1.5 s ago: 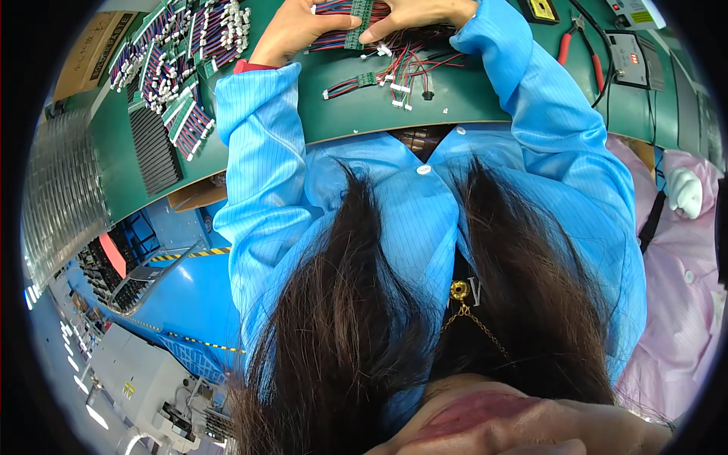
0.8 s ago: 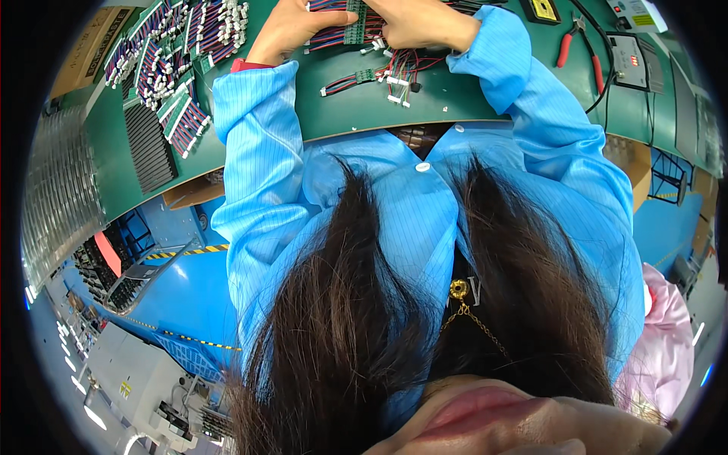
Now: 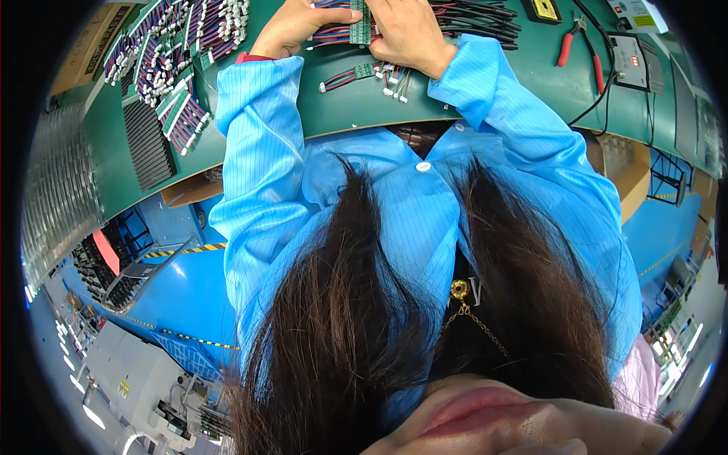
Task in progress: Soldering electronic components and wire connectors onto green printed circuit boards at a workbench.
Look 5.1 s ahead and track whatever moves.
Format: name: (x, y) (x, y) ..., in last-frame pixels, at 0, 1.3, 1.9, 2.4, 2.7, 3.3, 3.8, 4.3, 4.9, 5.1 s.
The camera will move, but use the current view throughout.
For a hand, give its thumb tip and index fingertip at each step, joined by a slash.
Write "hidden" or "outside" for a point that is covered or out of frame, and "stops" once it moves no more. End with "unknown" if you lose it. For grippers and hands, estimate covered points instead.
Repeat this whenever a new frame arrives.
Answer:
green circuit board panel with attached wires: (359, 23) (365, 32) (364, 30) (365, 23) (362, 21) (361, 25) (367, 28) (377, 29) (372, 31) (372, 31)
left hand: (356, 14)/(350, 13) (350, 39)/(342, 17) (361, 34)/(347, 13) (363, 26)/(353, 4) (361, 23)/(349, 2) (350, 27)/(346, 9) (363, 27)/(366, 15) (374, 31)/(369, 18) (373, 33)/(370, 13) (373, 33)/(372, 12)
right hand: (377, 49)/outside (385, 35)/(386, 24) (379, 24)/(374, 21) (382, 4)/outside (388, 15)/outside (402, 36)/(366, 14) (395, 53)/(384, 43) (408, 44)/(409, 40) (407, 45)/(403, 40) (402, 48)/(399, 43)

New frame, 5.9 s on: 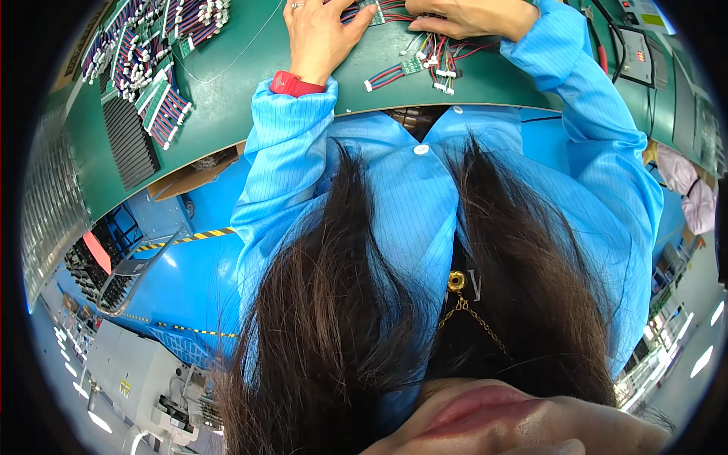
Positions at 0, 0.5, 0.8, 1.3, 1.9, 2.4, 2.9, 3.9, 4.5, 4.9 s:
thin silver solder wire: (243, 52) (243, 52) (243, 52) (243, 52) (227, 66) (218, 107) (240, 164) (237, 136) (209, 137) (217, 142)
black soldering iron: hidden hidden hidden outside outside outside outside outside (591, 17) (589, 15)
left hand: (372, 10)/outside (369, 11)/outside (373, 22)/outside (382, 22)/outside outside (321, 29)/(314, 30) (352, 117)/(346, 114) (382, 71)/(384, 59) (299, 3)/outside (308, 12)/(310, 9)
right hand: (415, 31)/(426, 25) (405, 21)/outside (396, 7)/outside (404, 15)/outside (401, 7)/outside outside (373, 116)/(362, 124) (536, 30)/(533, 26) (618, 33)/(611, 23) (614, 32)/(608, 21)

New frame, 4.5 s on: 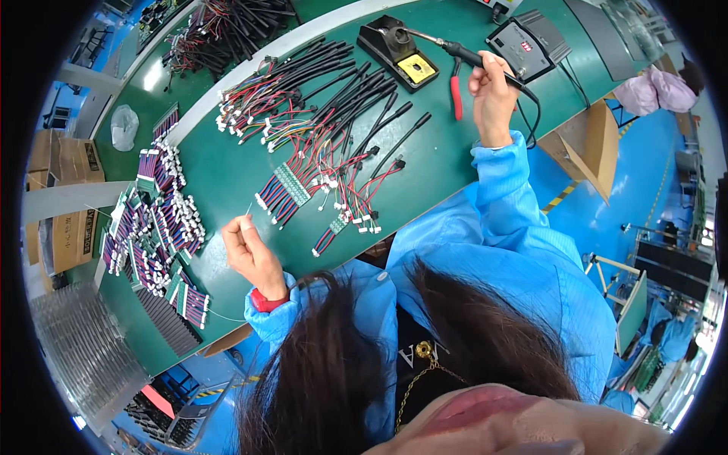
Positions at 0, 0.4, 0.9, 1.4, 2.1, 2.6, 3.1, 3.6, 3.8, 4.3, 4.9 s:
thin silver solder wire: (233, 318) (240, 319) (243, 320) (266, 341) (260, 338) (250, 317) (249, 317) (268, 299) (272, 308) (275, 313) (257, 314)
black soldering iron: (466, 56) (464, 55) (461, 64) (409, 102) (408, 100) (409, 116) (432, 51) (332, 170) (336, 187) (347, 180) (372, 155)
left hand: (246, 218)/(248, 211) (256, 216)/(257, 211) (265, 214)/(257, 207) (353, 199)/(353, 192) (303, 230)/(295, 228) (294, 229)/(286, 226) (253, 231)/(267, 228) (301, 239)/(317, 225) (298, 242)/(314, 227) (323, 235)/(328, 222) (316, 234)/(309, 229)
right hand: (486, 59)/(477, 54) (483, 63)/(474, 54) (484, 70)/(470, 57) (439, 114)/(417, 104) (441, 115)/(420, 105) (436, 124)/(420, 116) (428, 56)/(434, 48) (357, 212)/(347, 192) (359, 242)/(348, 222) (351, 227)/(353, 219) (365, 191)/(363, 184)

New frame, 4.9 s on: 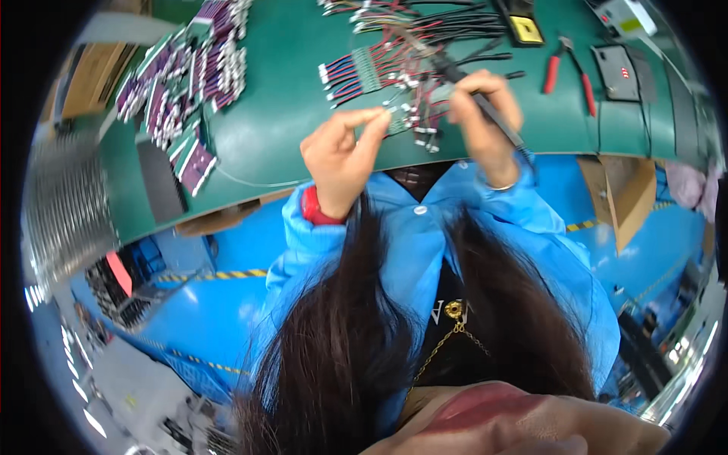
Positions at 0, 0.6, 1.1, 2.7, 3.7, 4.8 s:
thin silver solder wire: (273, 184) (238, 187) (242, 186) (242, 186) (243, 186) hidden
black soldering iron: (457, 77) (428, 61) (421, 64) (418, 64) stops
left hand: (376, 123)/(371, 114) (350, 63)/(346, 62) stops
right hand: (450, 99)/(452, 90) (431, 69)/(436, 55) (418, 69)/(418, 56) (416, 70)/(414, 57) stops

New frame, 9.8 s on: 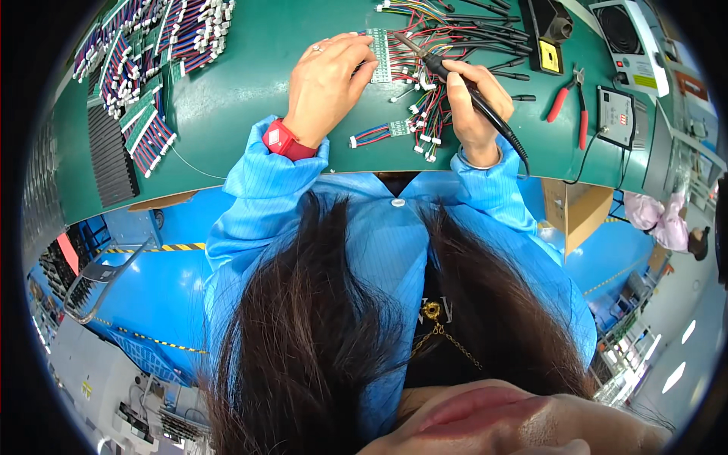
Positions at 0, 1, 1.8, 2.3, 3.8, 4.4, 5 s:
black soldering iron: (448, 74) (443, 71) (448, 75) (454, 74) (442, 74) (433, 74) (456, 76)
left hand: (371, 63)/(368, 59) (371, 62)/(371, 55) (372, 64)/(371, 57) (364, 51)/(359, 49) (373, 38)/(364, 43) (395, 96)/(396, 87) (363, 55)/(356, 49)
right hand: (449, 77)/(444, 63) (442, 76)/(440, 60) (449, 81)/(448, 68) (463, 76)/(455, 61) (447, 76)/(439, 62) (413, 98)/(415, 85) (446, 85)/(444, 79)

